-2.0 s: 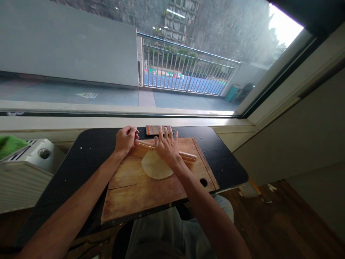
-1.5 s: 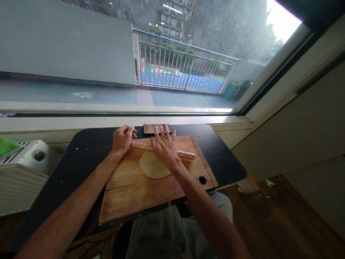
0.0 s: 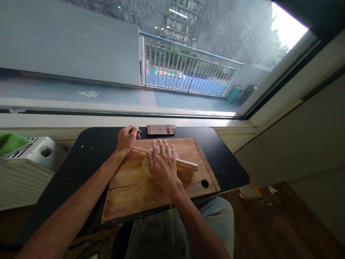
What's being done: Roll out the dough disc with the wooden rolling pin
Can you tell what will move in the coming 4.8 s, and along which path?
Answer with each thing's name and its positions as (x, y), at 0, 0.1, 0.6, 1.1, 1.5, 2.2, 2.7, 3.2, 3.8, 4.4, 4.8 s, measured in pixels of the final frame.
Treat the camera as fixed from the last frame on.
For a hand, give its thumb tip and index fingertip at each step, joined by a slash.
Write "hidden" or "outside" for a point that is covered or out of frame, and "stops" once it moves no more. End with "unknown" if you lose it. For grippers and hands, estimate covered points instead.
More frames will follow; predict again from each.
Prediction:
wooden rolling pin: (163, 158) (163, 162) (158, 174) (159, 172) (158, 177) (157, 176) (158, 172) (159, 170) (159, 171) (158, 173) (164, 166)
right hand: (149, 153)/(153, 140) (146, 160)/(151, 145) (142, 184)/(146, 163) (143, 180)/(149, 161) (139, 190)/(145, 169) (142, 184)/(146, 166) (150, 178)/(149, 160) (152, 174)/(152, 157) (152, 176)/(150, 159) (157, 178)/(148, 162) (170, 172)/(159, 158)

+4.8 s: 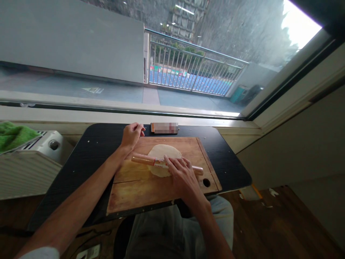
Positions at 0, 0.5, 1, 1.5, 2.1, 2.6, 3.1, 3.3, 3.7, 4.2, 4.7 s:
wooden rolling pin: (167, 164) (170, 162) (170, 167) (172, 175) (169, 165) (171, 176) (170, 173) (171, 168) (171, 172) stops
right hand: (172, 170)/(162, 156) (165, 147)/(163, 144) (168, 158)/(162, 142) (170, 166)/(168, 149) (166, 153)/(163, 138) (167, 168)/(166, 151) (167, 163)/(167, 148) (166, 156)/(165, 143) (167, 163)/(166, 147) (168, 168)/(170, 151) (167, 166)/(169, 149)

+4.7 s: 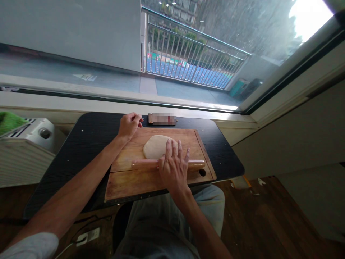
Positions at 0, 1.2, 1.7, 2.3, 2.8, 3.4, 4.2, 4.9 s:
wooden rolling pin: (168, 164) (169, 158) (169, 163) (168, 159) (169, 166) (168, 156) (168, 162) (159, 157)
right hand: (165, 156)/(168, 140) (164, 145)/(165, 131) (164, 153)/(166, 139) (164, 148)/(163, 133) (165, 161)/(167, 144) (162, 143)/(162, 128) (161, 150)/(163, 134) (138, 144)/(142, 129)

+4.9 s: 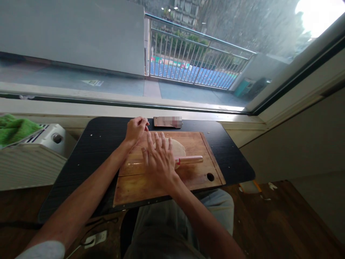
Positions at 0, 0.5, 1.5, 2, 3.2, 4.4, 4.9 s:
wooden rolling pin: (165, 161) (165, 160) (165, 166) (167, 154) (165, 162) (166, 158) (165, 156)
left hand: (147, 119)/(148, 126) (147, 119)/(148, 125) (146, 118)/(148, 124) (146, 117)/(148, 124) (149, 147)/(147, 136) (151, 143)/(146, 129) (151, 139)/(148, 128)
right hand: (144, 149)/(148, 133) (145, 146)/(149, 131) (144, 153)/(150, 136) (149, 133)/(153, 123) (178, 149)/(177, 136) (178, 144)/(178, 132) (177, 142)/(177, 127)

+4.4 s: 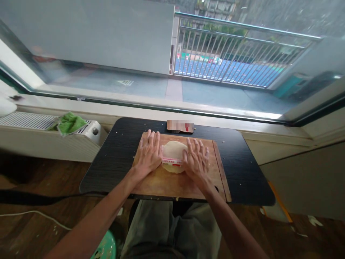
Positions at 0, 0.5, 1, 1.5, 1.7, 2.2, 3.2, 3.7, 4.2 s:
wooden rolling pin: (172, 161) (172, 159) (171, 163) (174, 155) (173, 157) (172, 163) (174, 154) (174, 160) (176, 153)
left hand: (160, 145)/(158, 132) (162, 142)/(160, 131) (160, 150)/(160, 138) (166, 134)/(162, 122) (165, 137)/(161, 126) (162, 149)/(160, 135) (165, 134)/(161, 122) (159, 147)/(161, 135) (163, 134)/(164, 123)
right hand: (185, 151)/(188, 138) (185, 148)/(188, 133) (187, 159)/(190, 141) (188, 143)/(190, 131) (188, 146)/(190, 132) (187, 156)/(191, 139) (188, 140)/(191, 132) (191, 153)/(191, 140) (193, 138)/(193, 130)

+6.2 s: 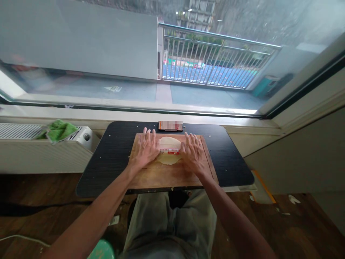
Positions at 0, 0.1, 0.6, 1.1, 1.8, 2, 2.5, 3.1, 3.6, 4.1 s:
wooden rolling pin: (169, 151) (169, 152) (169, 148) (169, 144) (170, 150) (170, 146) (170, 141) (172, 147) (170, 138) (170, 140)
left hand: (158, 139)/(154, 130) (158, 142)/(154, 133) (159, 135)/(157, 124) (158, 129)/(155, 121) (159, 140)/(157, 130) (160, 133)/(160, 123) (160, 125)/(157, 118) (160, 137)/(158, 129) (160, 121)/(160, 115) (160, 128)/(158, 120)
right hand: (184, 142)/(185, 132) (185, 145)/(186, 135) (184, 138)/(186, 127) (182, 131)/(185, 122) (183, 143)/(186, 134) (183, 135)/(185, 125) (182, 126)/(184, 118) (184, 141)/(186, 131) (182, 125)/(185, 118) (182, 132)/(184, 123)

